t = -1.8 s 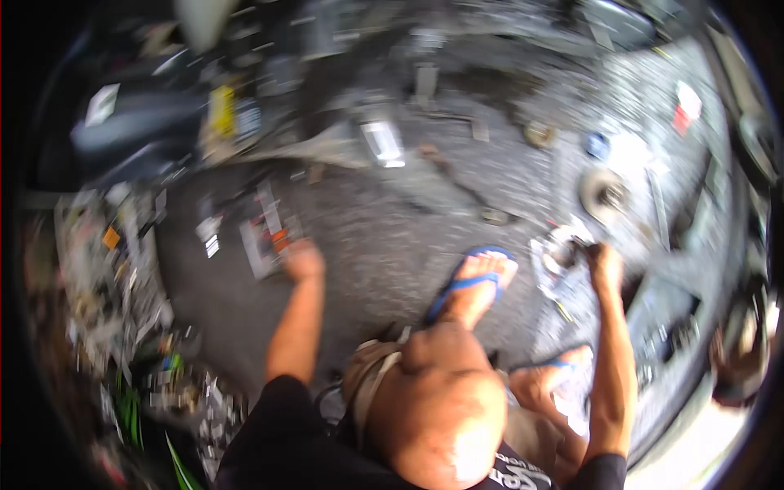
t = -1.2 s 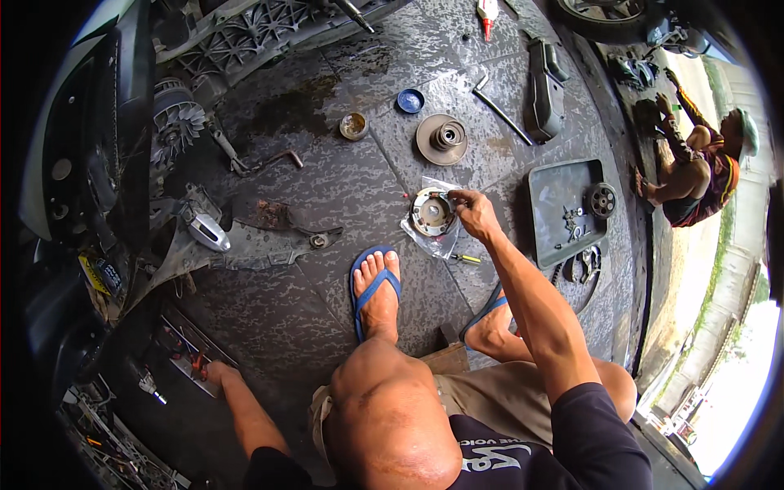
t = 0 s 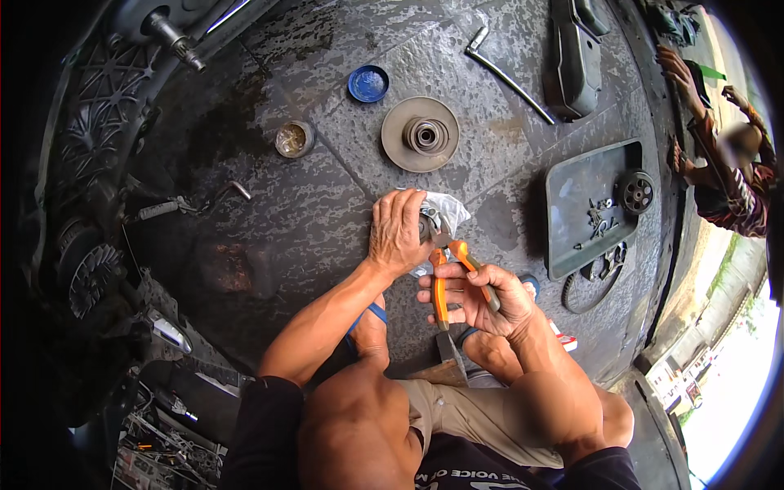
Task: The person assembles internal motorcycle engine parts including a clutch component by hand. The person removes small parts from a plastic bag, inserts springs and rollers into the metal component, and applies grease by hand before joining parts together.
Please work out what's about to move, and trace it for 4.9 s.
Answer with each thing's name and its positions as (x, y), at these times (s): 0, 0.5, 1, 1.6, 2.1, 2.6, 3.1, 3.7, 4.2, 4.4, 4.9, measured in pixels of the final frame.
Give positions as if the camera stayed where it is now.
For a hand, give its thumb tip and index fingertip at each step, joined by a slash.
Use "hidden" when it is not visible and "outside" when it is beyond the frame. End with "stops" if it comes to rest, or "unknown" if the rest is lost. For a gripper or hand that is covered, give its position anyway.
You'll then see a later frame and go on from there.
orange-handled pliers: (448, 255) (450, 227) (446, 221) (451, 222) (492, 237) stops
left hand: (435, 231)/(424, 192) (434, 234)/(422, 200) (438, 232)/(422, 205) (445, 230)/(423, 206) (419, 225)/(408, 199) (395, 213)/(383, 195) (381, 215)/(372, 204) (379, 215)/(371, 206) (384, 215)/(378, 208) (382, 215)/(375, 209) (388, 218)/(381, 213)
right hand: (473, 277)/(437, 272) (482, 247)/(444, 255) (478, 243)/(445, 249) (473, 242)/(448, 249) (517, 253)/(525, 248) (543, 243)/(548, 248) (542, 239)/(546, 244) (546, 245)/(552, 246) (547, 245)/(554, 244) (549, 245)/(554, 242) (556, 247)/(556, 241)

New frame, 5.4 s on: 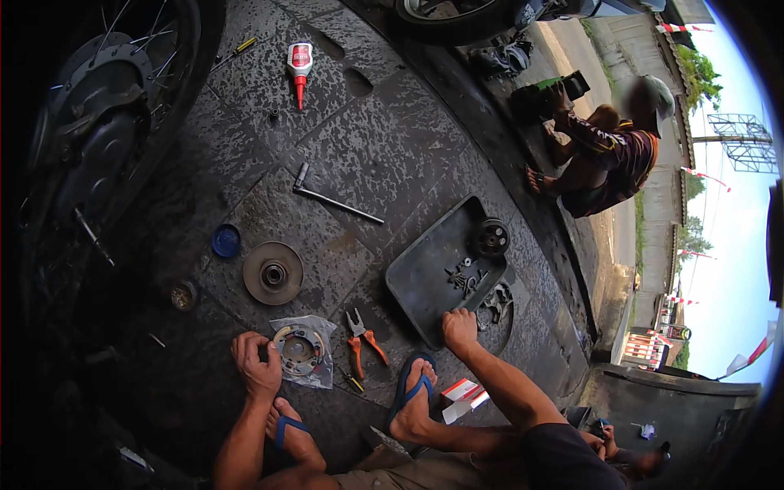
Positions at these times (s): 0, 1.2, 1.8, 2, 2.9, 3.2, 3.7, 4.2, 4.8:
orange-handled pliers: (361, 338) (361, 338) (361, 338) (361, 338) (335, 370) (317, 368) (304, 358) (305, 355) (326, 367)
round metal clutch shoe assembly: (298, 349) (302, 351) (303, 355) (310, 361) (299, 362) stops
left hand: (270, 346)/(265, 343) (290, 346)/(279, 341) (294, 358)/(282, 363) (304, 376)/(293, 384) (327, 381)/(323, 363) (328, 381)/(323, 361) (329, 376)/(321, 355) (328, 376)/(319, 355) (320, 370)/(315, 353)
right hand: (447, 318)/(448, 319) (331, 346)/(333, 352) (329, 347)/(330, 340) (343, 344)/(343, 333) (375, 391)/(358, 379) (364, 393)/(338, 384) (359, 368)/(332, 372) (352, 366)/(331, 373) (368, 382)/(354, 377)

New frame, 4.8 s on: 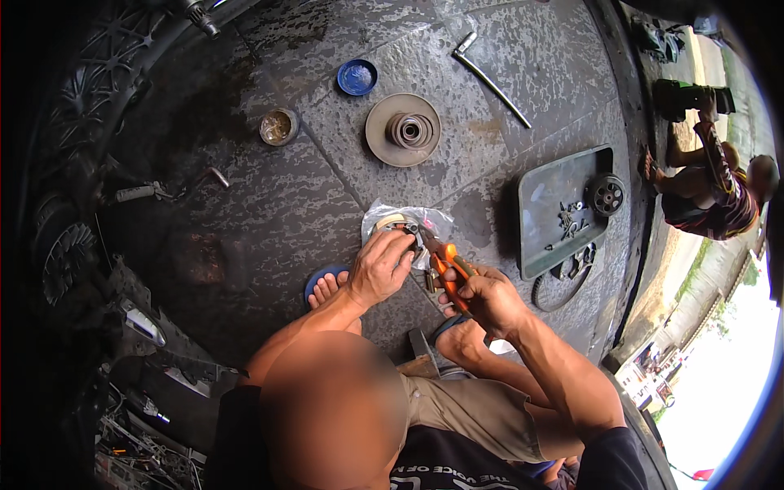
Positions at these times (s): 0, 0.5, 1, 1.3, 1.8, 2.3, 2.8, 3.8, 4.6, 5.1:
orange-handled pliers: (443, 255) (476, 242) (468, 236) stops
left hand: (407, 255)/(411, 234) (404, 236)/(410, 227) (398, 232)/(408, 222) (382, 226)/(389, 211) (381, 222)/(385, 207) (397, 231)/(405, 215) (379, 237)/(350, 209) (379, 240)/(363, 223) (378, 240)/(364, 226) (399, 221)/(380, 204)
right hand: (463, 286)/(447, 275) (464, 272)/(477, 255) (565, 198)/(568, 192) (566, 205)/(568, 201) (556, 214)/(558, 210) (559, 205)/(559, 207) (434, 224)/(431, 221) (424, 232)/(427, 230) (425, 241)/(425, 228) (424, 246)/(424, 228)

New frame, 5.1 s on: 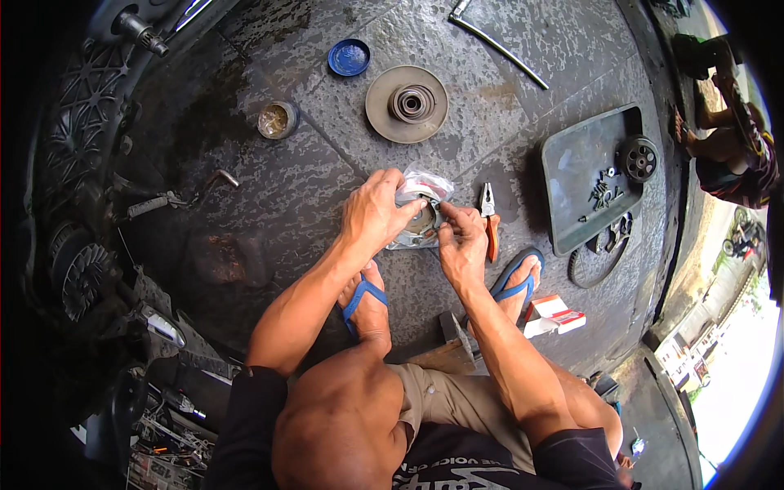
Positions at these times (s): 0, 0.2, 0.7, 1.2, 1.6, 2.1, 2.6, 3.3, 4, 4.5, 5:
orange-handled pliers: (489, 219) (489, 219) (489, 219) (485, 222) (506, 219) (444, 243) (449, 236) (454, 230) (458, 236) (397, 268) (334, 312)
small yellow and black screwdriver: (454, 259) (454, 259) (454, 259) (454, 259) (454, 259) (454, 259) (454, 259) (454, 259) (454, 259) (454, 259) (398, 269)
left hand: (417, 201)/(395, 185) (422, 199)/(400, 185) (423, 198)/(401, 184) (427, 210)/(431, 184) (431, 231)/(434, 224) (437, 261)/(436, 241) (438, 248)/(442, 224) (441, 244)/(442, 220) (440, 240)/(438, 219) (417, 240)/(425, 241) (352, 279)/(356, 267)
right hand: (447, 226)/(445, 206) (439, 230)/(449, 206) (433, 233)/(445, 214) (466, 246)/(486, 239) (494, 240)/(498, 247) (473, 295)/(447, 277) (484, 271)/(447, 266) (490, 250)/(459, 252) (486, 257)/(458, 257) (460, 268)/(465, 281) (400, 263)/(411, 271)

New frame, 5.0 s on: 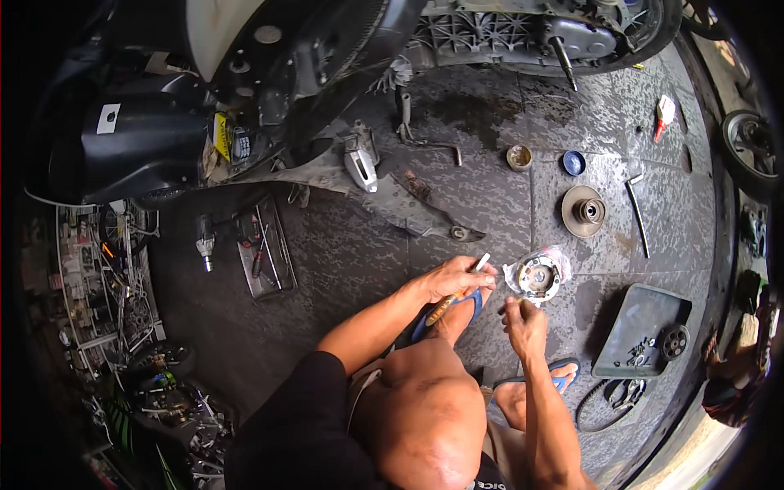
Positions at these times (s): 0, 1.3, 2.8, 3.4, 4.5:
orange-handled pliers: (456, 292) (278, 259) stops
round metal clutch shoe assembly: (538, 277) (552, 277) (603, 213) (587, 275) (587, 275)
clear plastic bag: (550, 262) (550, 262) (550, 262) (550, 262) (575, 406)
left hand: (492, 279)/(493, 277) (447, 253)/(438, 259) (588, 196)/(569, 197) (533, 268)/(535, 257) (459, 262)/(455, 261)
right hand: (517, 299)/(512, 313) (543, 296)/(548, 289) (620, 214)/(600, 222) (595, 299)/(587, 299) (598, 402)/(602, 397)

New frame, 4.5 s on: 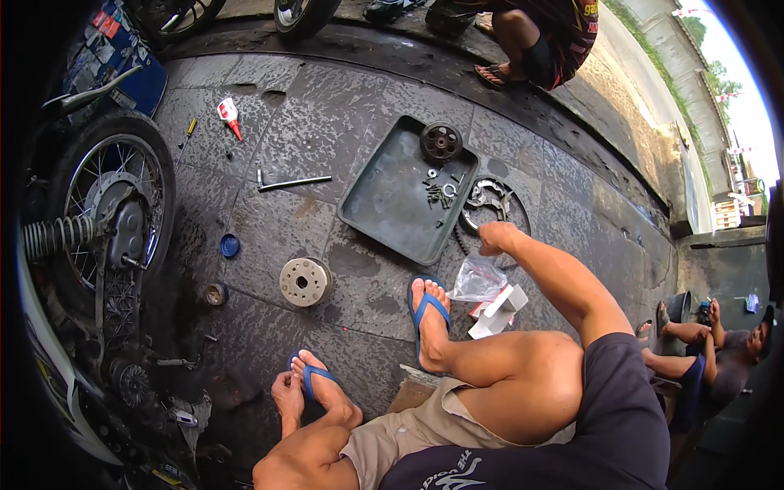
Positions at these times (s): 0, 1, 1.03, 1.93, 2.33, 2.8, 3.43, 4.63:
round metal clutch shoe assembly: (303, 282) (303, 282) (303, 282) (303, 282) (303, 282) (303, 282) (303, 282) (321, 281)
large thin dark ring nut: hidden (434, 200) (428, 200) (244, 161) (276, 163) (289, 323) (245, 324) hidden
left hand: (293, 374)/(294, 374) (293, 343)/(293, 343) (294, 339)/(294, 340) outside outside (256, 313)/(289, 320) (229, 319)/(260, 326) (276, 274)/(292, 285)
right hand: (484, 248)/(483, 240) (433, 195)/(444, 195) (428, 196)/(438, 196) (249, 155)/(254, 153) (281, 163)/(291, 154) (287, 322)/(298, 314) (260, 350)/(226, 303) (315, 244)/(335, 242)

